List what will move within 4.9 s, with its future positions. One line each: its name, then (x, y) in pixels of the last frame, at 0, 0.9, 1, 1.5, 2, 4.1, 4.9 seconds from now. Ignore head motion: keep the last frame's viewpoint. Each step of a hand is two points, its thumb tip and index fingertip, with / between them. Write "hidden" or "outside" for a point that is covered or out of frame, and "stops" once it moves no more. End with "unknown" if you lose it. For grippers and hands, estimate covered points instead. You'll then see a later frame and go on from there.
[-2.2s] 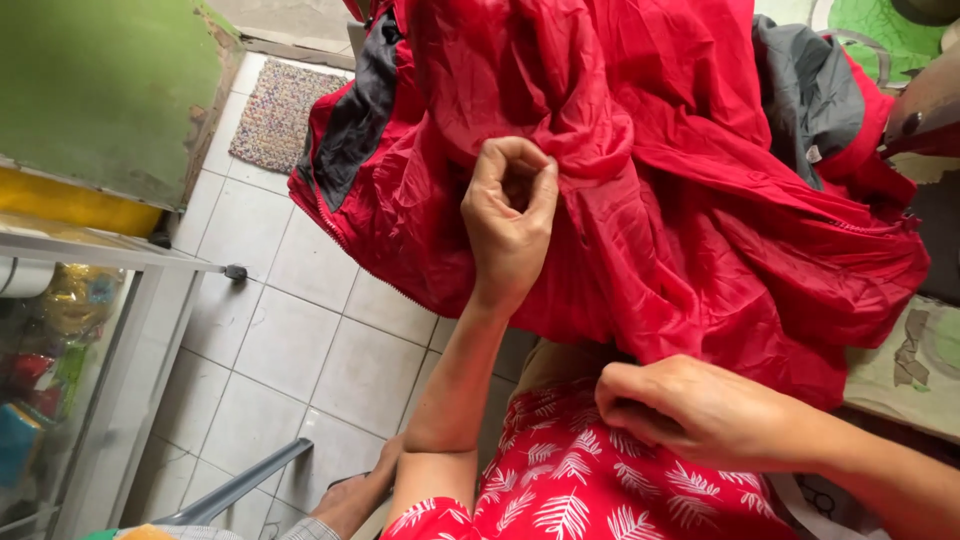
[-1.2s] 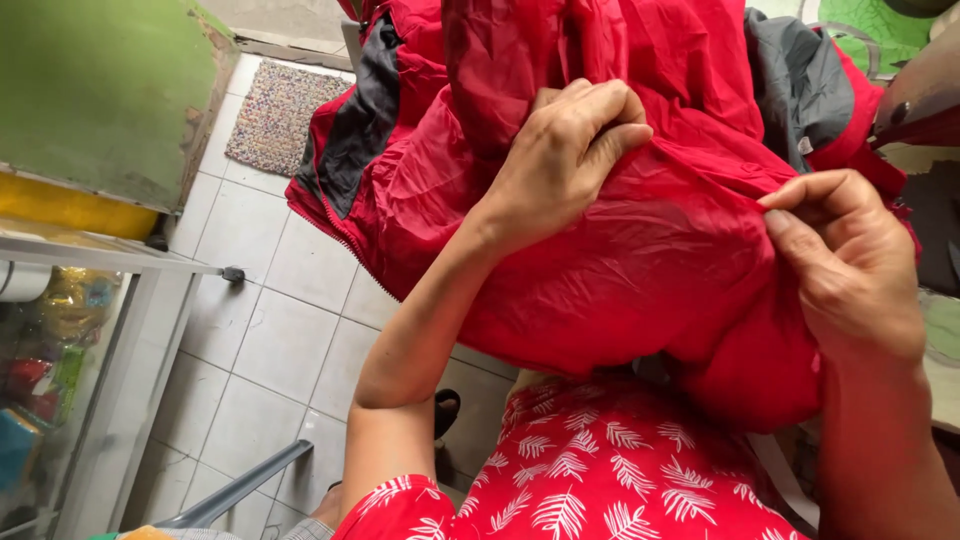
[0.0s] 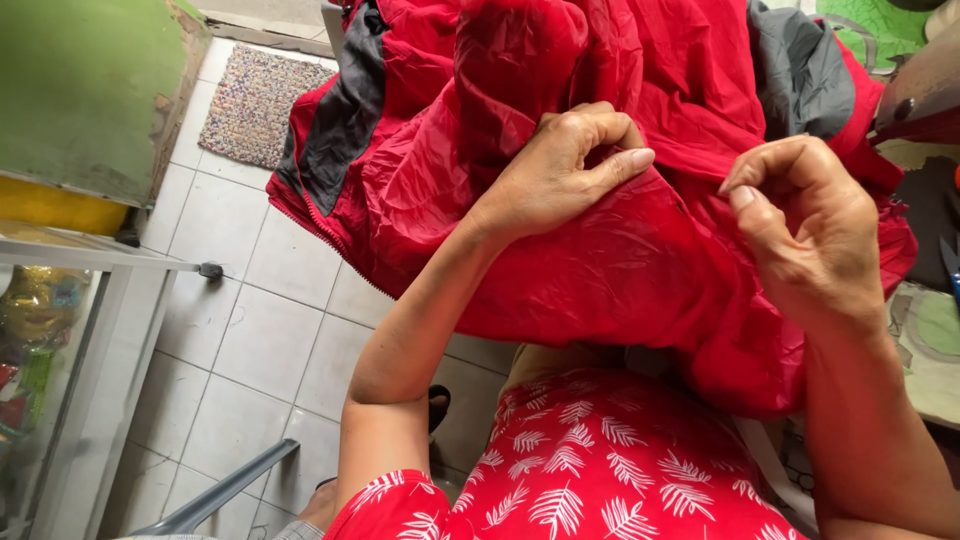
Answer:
red jacket with grey trim: (607, 168) (614, 170) (610, 174) (610, 170) (613, 172) (647, 191) (637, 183)
left hand: (651, 156)/(638, 175) (630, 182)/(633, 175) (600, 180)/(636, 181) (607, 205)/(609, 204) (593, 233)/(600, 245) (646, 48)/(640, 42) (660, 197)/(667, 177)
right hand: (739, 191)/(742, 183) (742, 283)/(735, 256) (691, 230)/(687, 193) (628, 218)/(633, 198) (665, 200)/(667, 192) (862, 272)/(877, 258) (712, 207)/(708, 193)

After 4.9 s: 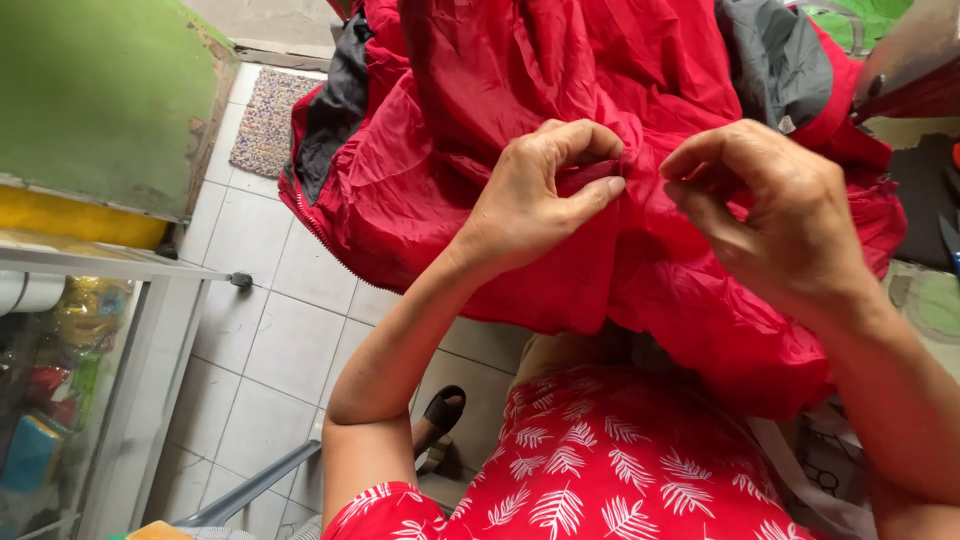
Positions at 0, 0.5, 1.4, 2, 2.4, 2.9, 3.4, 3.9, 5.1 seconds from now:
red jacket with grey trim: (600, 172) (611, 151) (595, 152) (565, 152) (561, 157) (566, 157) (569, 153) stops
blue-handled thread snips: (953, 247) (953, 247) (841, 253) (651, 228) (638, 232) (671, 233) (660, 228) (650, 234) (706, 232)
left hand: (622, 185)/(626, 165) (588, 168)/(607, 162) (637, 221)/(635, 208) (619, 228)/(619, 212) (616, 233)/(618, 218) (624, 230)/(619, 214) (628, 225)/(614, 204) (628, 231)/(614, 209) (639, 234)/(623, 210)
right hand: (675, 192)/(667, 178) (761, 227)/(758, 209) (798, 254)/(800, 222) (663, 246)/(654, 219) (656, 245)/(647, 224) (662, 251)/(655, 241) (655, 234)/(657, 223) (655, 245)/(660, 236) (663, 227)/(672, 230)

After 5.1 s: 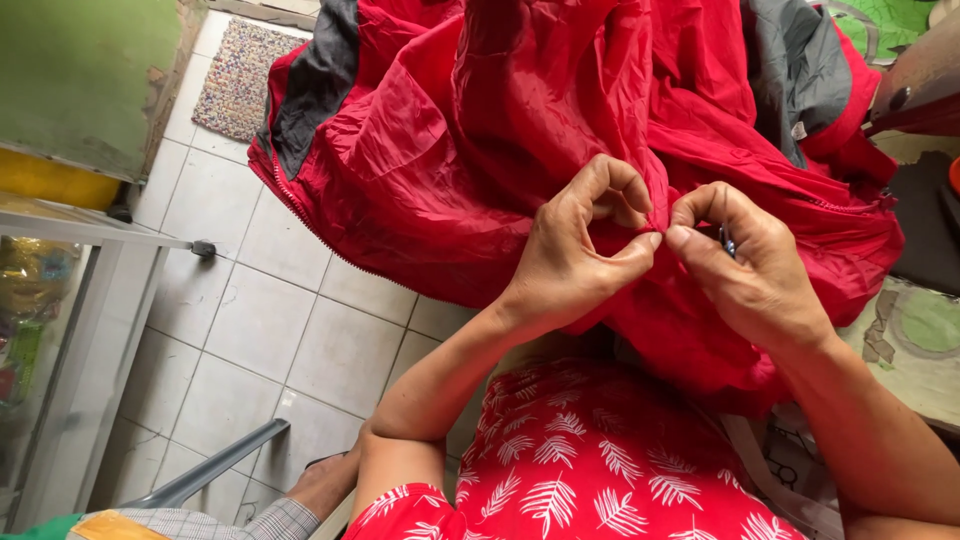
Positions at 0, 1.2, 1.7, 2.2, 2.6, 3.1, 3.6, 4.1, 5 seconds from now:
red jacket with grey trim: (588, 147) (597, 146) (600, 145) (601, 146) (601, 148) (604, 148) (608, 150) stops
blue-handled thread snips: (727, 243) (740, 258) (694, 263) (694, 264) (700, 259) (710, 252) (707, 219) (733, 207) (704, 240)
left hand: (652, 238)/(639, 212) (651, 231)/(650, 221) (657, 242)/(656, 225) (656, 244)/(656, 228) (660, 244)/(657, 230) (632, 240)/(630, 206) (629, 232)/(628, 224) (660, 203)/(655, 210) (656, 198)/(665, 208)
right hand: (672, 231)/(681, 234) (684, 266)/(714, 234) (670, 270)/(674, 265) (671, 270)/(673, 266) (697, 245)/(693, 280) (652, 247)/(666, 220) (644, 234)/(670, 210) (683, 208)/(702, 203) (677, 238)/(681, 228)

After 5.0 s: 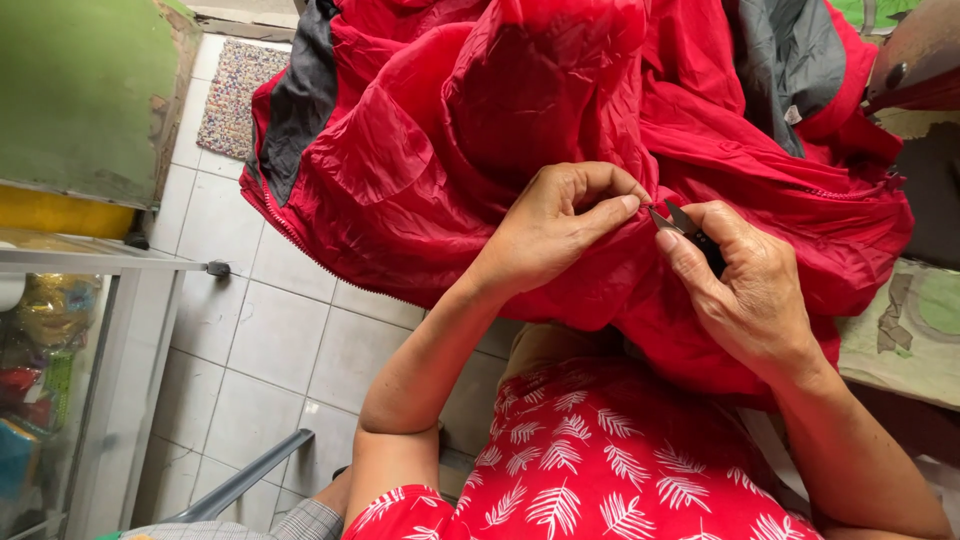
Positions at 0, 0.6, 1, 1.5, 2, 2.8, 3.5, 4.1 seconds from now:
blue-handled thread snips: (694, 239) (726, 229) (719, 223) (738, 248) (734, 230) (722, 208) (714, 218) (669, 236)
left hand: (638, 202)/(649, 211) (639, 203)/(648, 215) (644, 209)/(647, 224) (633, 207)/(638, 221) (632, 209)/(637, 221) (626, 232)/(622, 185) (632, 225)/(624, 192) (632, 234)/(632, 197)
right hand: (667, 239)/(671, 228) (663, 219)/(696, 208) (671, 213)/(683, 215) (665, 226)/(677, 223) (687, 213)/(695, 220) (654, 211)/(669, 192) (655, 222)/(669, 213) (664, 246)/(666, 224)

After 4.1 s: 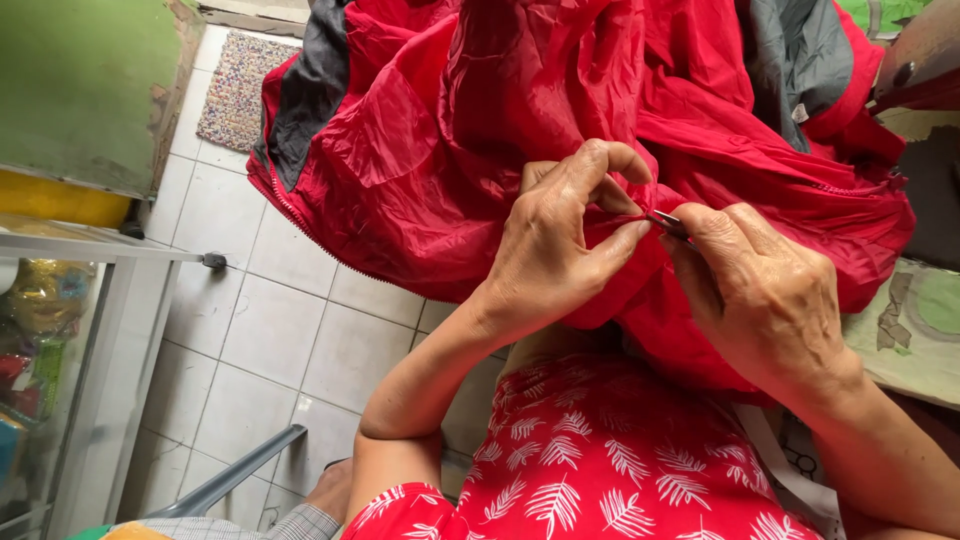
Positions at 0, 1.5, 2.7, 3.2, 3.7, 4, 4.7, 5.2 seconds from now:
blue-handled thread snips: (678, 228) (667, 228) (722, 173) (737, 183) (676, 229) (672, 230) (734, 227) (736, 219)
left hand: (642, 224)/(645, 186) (627, 227)/(646, 185) (633, 230)/(625, 198) (651, 221)/(639, 215) (636, 228)/(628, 226) (636, 226)/(625, 228) (631, 225)/(624, 232) (650, 222)/(635, 233)
right hand: (672, 237)/(675, 216) (662, 239)/(664, 214) (662, 193)/(678, 177) (674, 192)/(712, 188) (674, 240)/(676, 220) (670, 239)/(672, 222) (660, 216)/(654, 190) (662, 210)/(679, 203)

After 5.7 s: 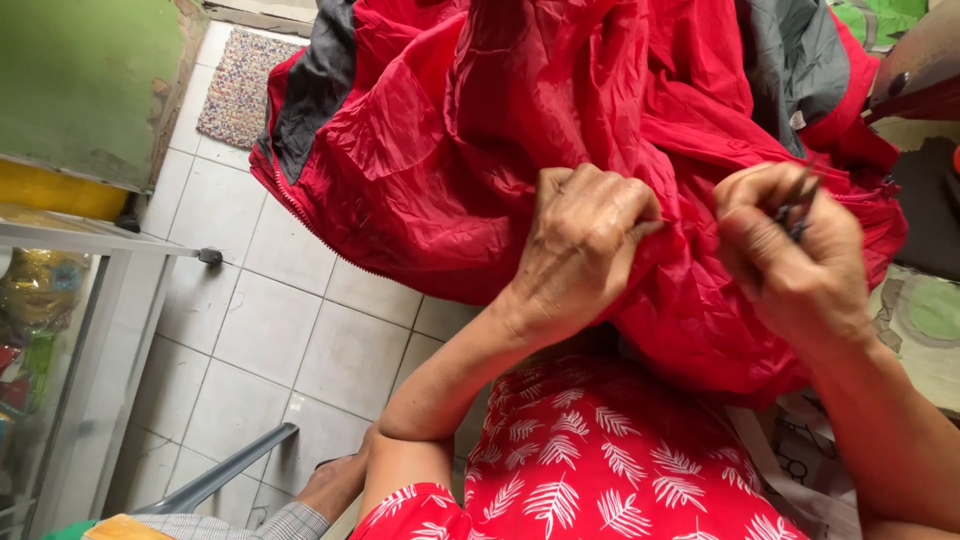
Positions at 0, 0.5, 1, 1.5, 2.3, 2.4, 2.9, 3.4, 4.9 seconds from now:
blue-handled thread snips: (794, 218) (754, 234) (708, 235) (768, 198) (746, 186) (747, 188) (682, 299) (786, 248) (697, 252)
left hand: (659, 215)/(642, 222) (655, 217)/(644, 222) (668, 219)/(662, 211) (629, 228)/(630, 211) (591, 232)/(622, 207) (620, 256)/(619, 219) (629, 225)/(620, 222) (653, 220)/(643, 220) (648, 250)/(643, 249)
right hand: (728, 204)/(741, 214) (660, 251)/(682, 198) (678, 208)/(705, 211) (696, 176)/(710, 186) (666, 188)/(681, 179) (670, 191)/(684, 181) (657, 298)/(660, 255) (733, 247)/(761, 207) (672, 256)/(676, 246)

